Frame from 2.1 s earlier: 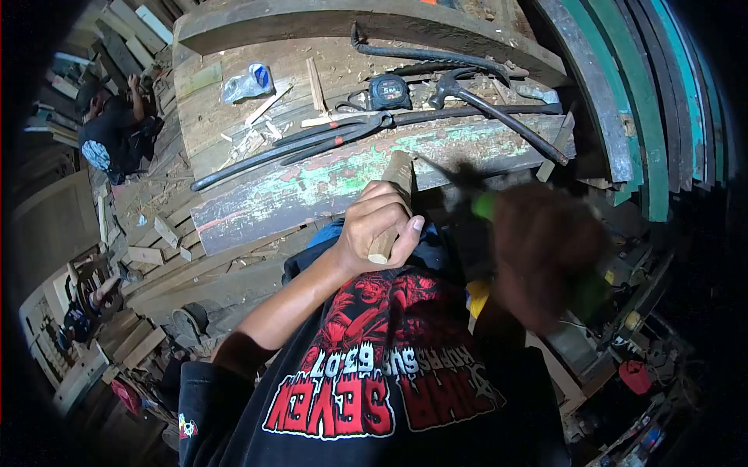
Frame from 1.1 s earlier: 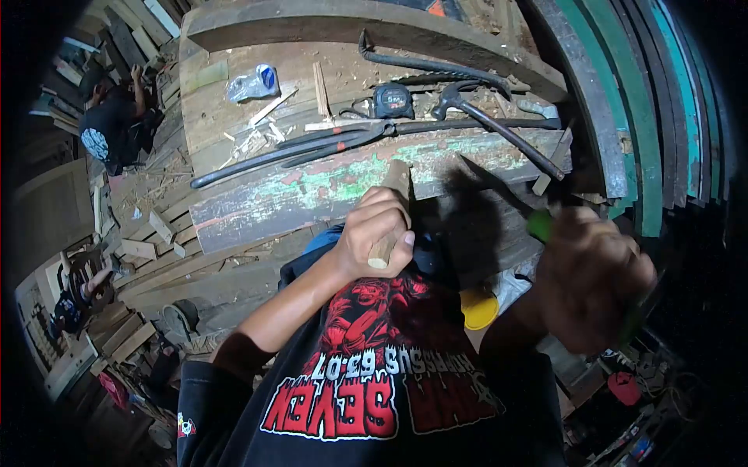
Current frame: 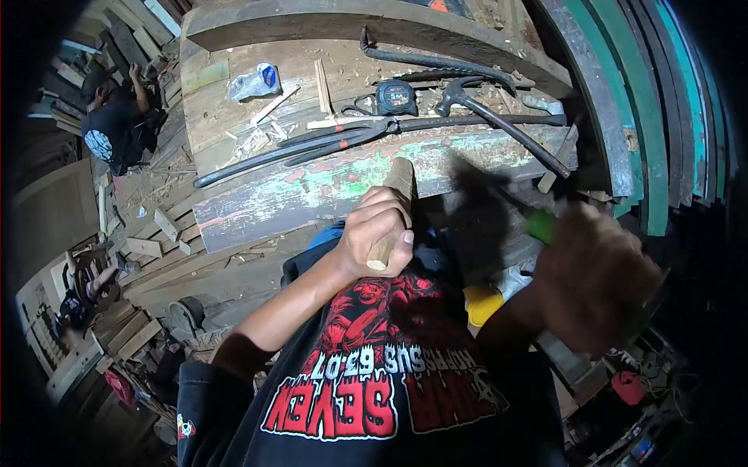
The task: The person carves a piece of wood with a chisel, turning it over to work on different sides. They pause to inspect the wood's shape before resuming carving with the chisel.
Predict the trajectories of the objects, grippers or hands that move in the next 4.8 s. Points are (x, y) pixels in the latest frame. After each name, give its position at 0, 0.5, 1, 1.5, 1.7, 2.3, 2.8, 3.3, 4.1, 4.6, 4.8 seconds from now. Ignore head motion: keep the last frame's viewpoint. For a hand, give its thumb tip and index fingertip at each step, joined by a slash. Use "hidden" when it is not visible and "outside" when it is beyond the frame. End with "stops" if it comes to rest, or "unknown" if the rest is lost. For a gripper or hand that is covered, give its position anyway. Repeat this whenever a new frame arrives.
green-handled chisel: (542, 226) (499, 209) (471, 196) (515, 198) (472, 196) (478, 196) (524, 207) (469, 197) (505, 215) (472, 208) (493, 227)
left hand: (411, 232)/(398, 235) (418, 231)/(403, 238) (419, 228)/(403, 236) (420, 226)/(402, 235) (421, 226)/(403, 234) (408, 214)/(391, 226) (411, 231)/(393, 235) (409, 231)/(392, 234) (409, 227)/(390, 236) (398, 222)/(381, 230) (405, 224)/(387, 231)
right hand: (583, 289)/(568, 291) (528, 237)/(519, 249) (509, 207)/(516, 224) (558, 225)/(558, 241) (488, 204)/(502, 223) (490, 209)/(499, 219) (540, 223)/(539, 236) (479, 205)/(488, 214) (523, 244)/(531, 253) (487, 229)/(504, 246) (485, 222)/(501, 244)

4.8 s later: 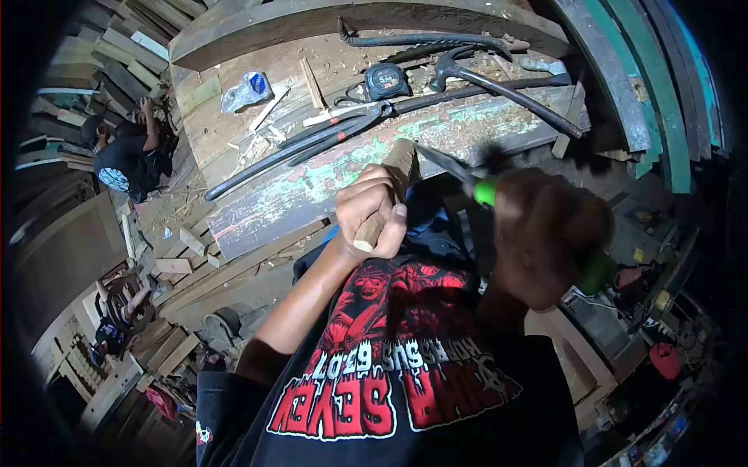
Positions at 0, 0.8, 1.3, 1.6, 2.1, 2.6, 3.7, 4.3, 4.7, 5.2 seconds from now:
tapered piece of wood: (386, 191) (393, 194) (402, 198) (415, 204) (414, 201) (413, 198) (409, 198) (409, 199) (416, 197) (423, 200)
green-handled chisel: (489, 194) (466, 170) (506, 185) (541, 174) (495, 190) (455, 170) (444, 175) (477, 174) (445, 163) (483, 152)
left hand: (402, 205)/(385, 215) (410, 212)/(392, 222) (420, 233)/(401, 232) (439, 263)/(425, 245) (442, 258)/(426, 242) (439, 250)/(424, 236) (430, 253)/(414, 235) (432, 256)/(418, 241) (439, 259)/(429, 239) (447, 266)/(441, 242)
right hand: (477, 190)/(501, 213) (483, 173)/(499, 196) (544, 238)/(561, 245) (608, 254)/(612, 240) (497, 221)/(521, 219) (473, 201)/(495, 199) (491, 206)/(525, 206) (474, 204)/(502, 193) (449, 196)/(473, 191) (505, 197)/(519, 181)

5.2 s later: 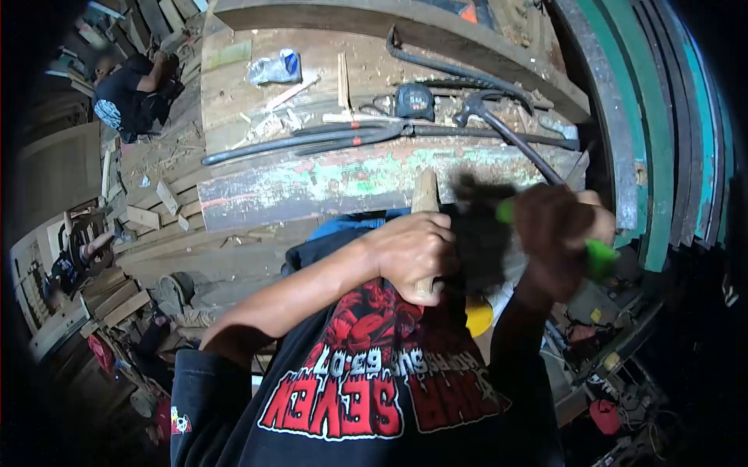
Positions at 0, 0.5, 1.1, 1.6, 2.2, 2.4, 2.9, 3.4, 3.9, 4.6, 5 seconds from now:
tapered piece of wood: (425, 228) (430, 228) (435, 226) (435, 223) (436, 223) (437, 223) (441, 221) (380, 193) (360, 134) (448, 185) (436, 221)
green-handled chisel: (510, 212) (499, 210) (514, 207) (535, 193) (564, 187) (559, 184) (563, 178) (534, 183) (511, 203) (499, 215) (490, 202)
left hand: (433, 293)/(432, 270) (432, 292)/(451, 279) (450, 286)/(461, 267) (452, 281)/(455, 265) (454, 283)/(456, 264) (456, 280)/(456, 261) (463, 260)/(455, 254) (387, 206)/(374, 184) (330, 174)/(333, 131) (262, 274)/(351, 159) (265, 302)/(317, 177)
right hand: (518, 255)/(531, 244) (526, 270)/(544, 261) (517, 254)/(530, 251) (534, 239)/(549, 232) (549, 226)/(558, 227) (552, 235)/(552, 230) (578, 147)/(578, 170) (612, 196)/(589, 193) (552, 217)/(534, 218) (531, 226)/(509, 235) (521, 217)/(498, 223)

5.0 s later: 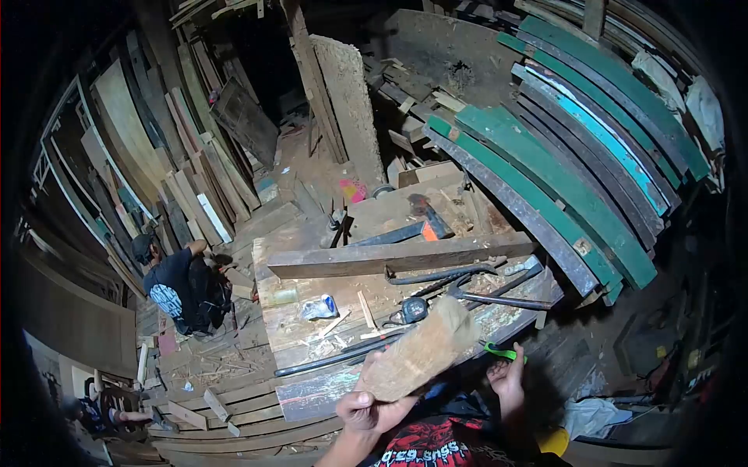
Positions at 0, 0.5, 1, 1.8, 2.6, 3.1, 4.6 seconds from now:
tapered piece of wood: (421, 351) (401, 332) (413, 335) (428, 357) (438, 345) (426, 348) (468, 367)
green-handled chisel: (486, 347) (487, 345) (487, 327) stops
left hand: (366, 398)/(378, 350) (421, 366)/(390, 321) (417, 346)/(405, 328) (433, 365)/(416, 353) (422, 365)/(407, 343) (402, 371)/(384, 351) (450, 401)/(466, 393)
right hand: (517, 343)/(505, 357) (518, 341)/(509, 361) (517, 325)/(521, 322) (423, 376)/(428, 342) (464, 353)/(459, 326) (473, 345)/(468, 321) (478, 325)/(469, 322)

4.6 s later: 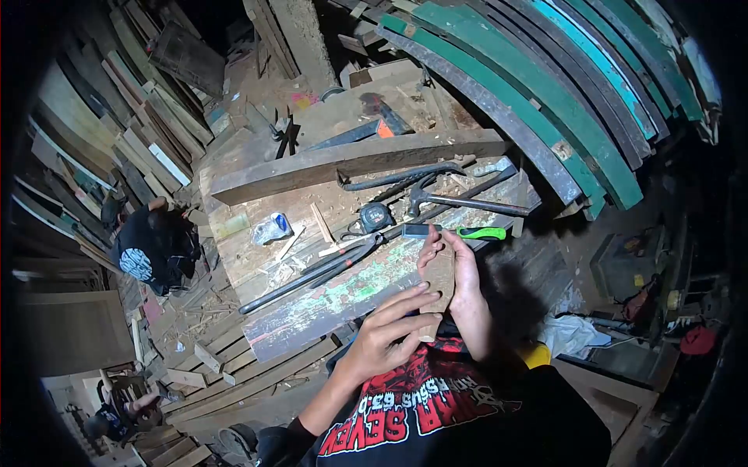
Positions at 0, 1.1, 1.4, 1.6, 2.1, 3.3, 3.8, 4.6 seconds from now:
tapered piece of wood: (437, 284) (422, 281) (430, 273) (434, 275) (433, 287) (362, 281) (364, 280) (370, 280)
green-handled chisel: (457, 232) (457, 232) (457, 232) (457, 232) (457, 232) (455, 233) (457, 230) (434, 241)
left hand: (419, 327)/(437, 317) (408, 316)/(404, 296) (401, 315)/(396, 293) (418, 311)/(407, 277) (424, 318)/(410, 286) (362, 304)/(352, 284) (360, 293)/(352, 280) (344, 289)/(356, 292)
right hand: (446, 232)/(436, 228) (436, 242)/(427, 245) (466, 229)/(455, 234) (473, 226)/(464, 244) (476, 238)/(461, 253) (473, 251)/(479, 223) (482, 237)/(490, 221) (505, 226)/(506, 241)

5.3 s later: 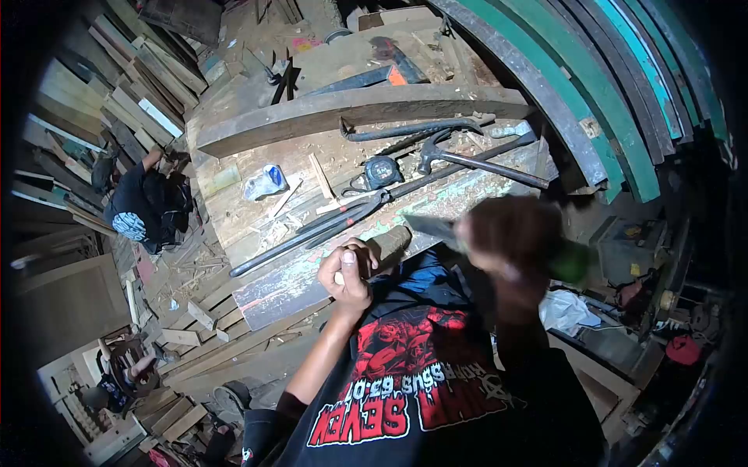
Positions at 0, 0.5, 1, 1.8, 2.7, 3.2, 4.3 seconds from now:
tapered piece of wood: (376, 250) (373, 256) (374, 261) (383, 265) (403, 271) (409, 278) (410, 279)
green-handled chisel: (477, 239) (471, 267) (432, 273) (491, 285) (488, 242) (498, 247) (465, 253)
left hand: (348, 249)/(360, 270) (345, 253)/(358, 272) (356, 261)/(364, 276) (386, 296)/(374, 288) (430, 311)/(405, 305) (438, 319)/(419, 313) (439, 314)/(421, 314)
right hand: (487, 264)/(506, 259) (457, 307)/(473, 298) (439, 320)/(455, 307) (545, 406)/(532, 346) (530, 315)/(522, 276) (542, 301)/(526, 277) (502, 304)/(496, 282)

